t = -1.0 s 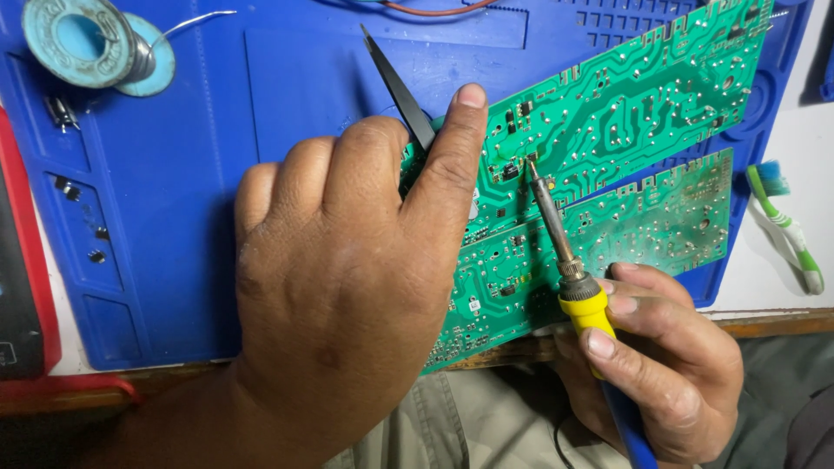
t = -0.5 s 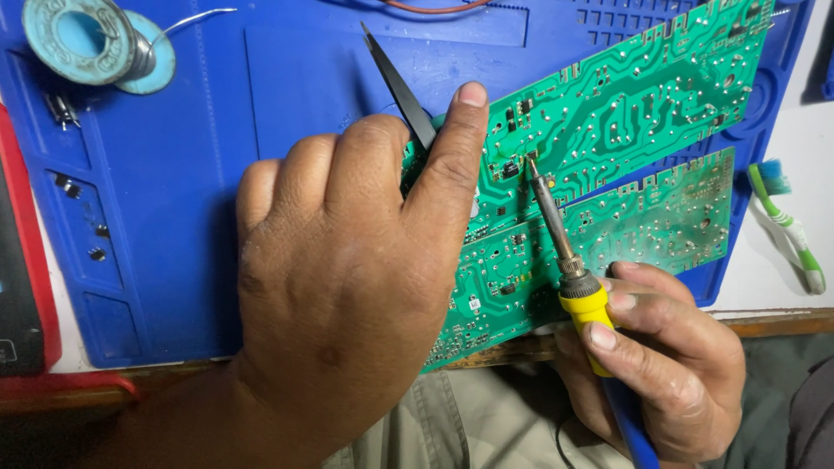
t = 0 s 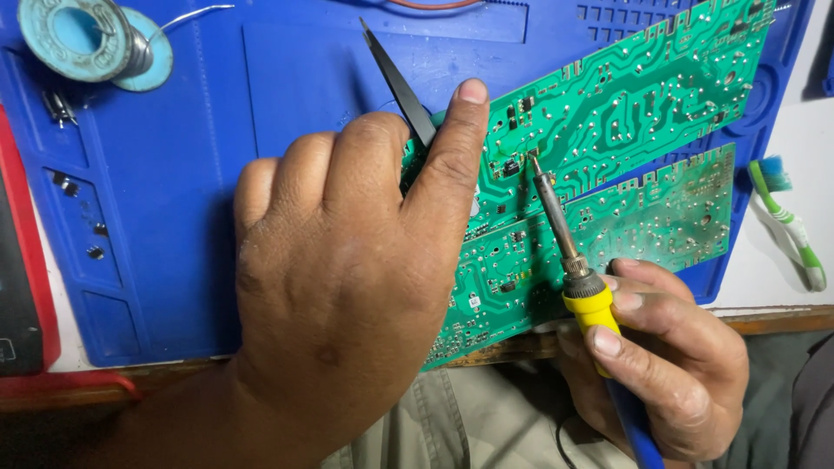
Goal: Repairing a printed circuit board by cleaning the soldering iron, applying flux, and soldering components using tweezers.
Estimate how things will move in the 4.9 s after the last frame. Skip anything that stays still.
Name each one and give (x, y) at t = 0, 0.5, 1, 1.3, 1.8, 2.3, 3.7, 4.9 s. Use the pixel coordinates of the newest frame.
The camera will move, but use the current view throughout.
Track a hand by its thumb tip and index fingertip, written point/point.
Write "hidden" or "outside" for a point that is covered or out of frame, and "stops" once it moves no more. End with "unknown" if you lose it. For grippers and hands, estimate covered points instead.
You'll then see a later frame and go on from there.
soldering iron with yellow and blue handle: (586, 294) (584, 293) (581, 292) (597, 302) (620, 292) (626, 285) (592, 288) (593, 291)
black tweezers: (404, 95) (403, 95) (404, 93) (404, 93) (256, 113) (257, 134) stops
light blue solder wire spool: (96, 39) (96, 39) (96, 39) (96, 39) (96, 39) (119, 13) (529, 238) (529, 244)
left hand: (427, 153)/(472, 89) (430, 158)/(472, 90) (430, 155)/(472, 90) (438, 153)/(469, 90) (247, 227)/(279, 164) (158, 85)/outside (522, 203)/(548, 180) (527, 210)/(539, 192)
right hand: (561, 333)/(601, 345) (557, 336)/(600, 344) (561, 329)/(598, 342) (582, 340)/(621, 350) (604, 332)/(645, 324) (608, 308)/(651, 322) (585, 341)/(615, 335) (588, 346)/(617, 340)

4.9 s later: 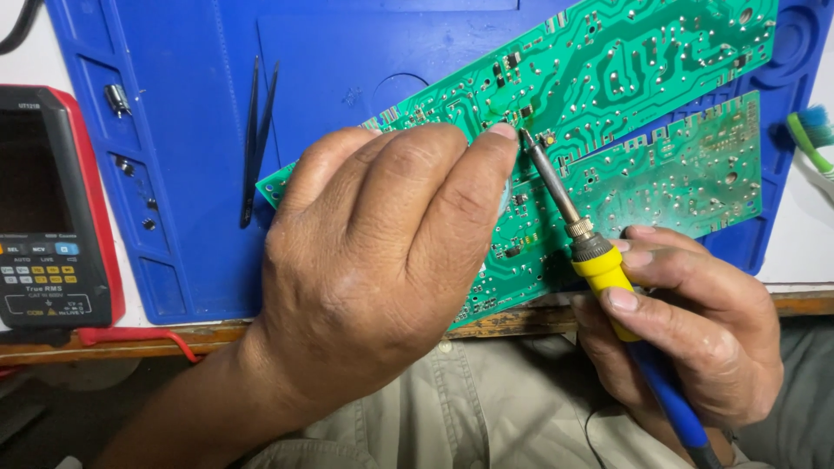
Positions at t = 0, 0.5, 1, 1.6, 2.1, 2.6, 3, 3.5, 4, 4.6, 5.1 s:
light blue solder wire spool: (503, 199) (363, 165) (383, 169) (386, 170) stops
left hand: (489, 160)/(499, 141) (386, 161)/(342, 99) (403, 173)/(363, 107) (404, 175)/(367, 107) (407, 176)/(368, 108) stops
right hand: (595, 317)/(621, 307) (588, 328)/(622, 316) (569, 301)/(612, 313) stops

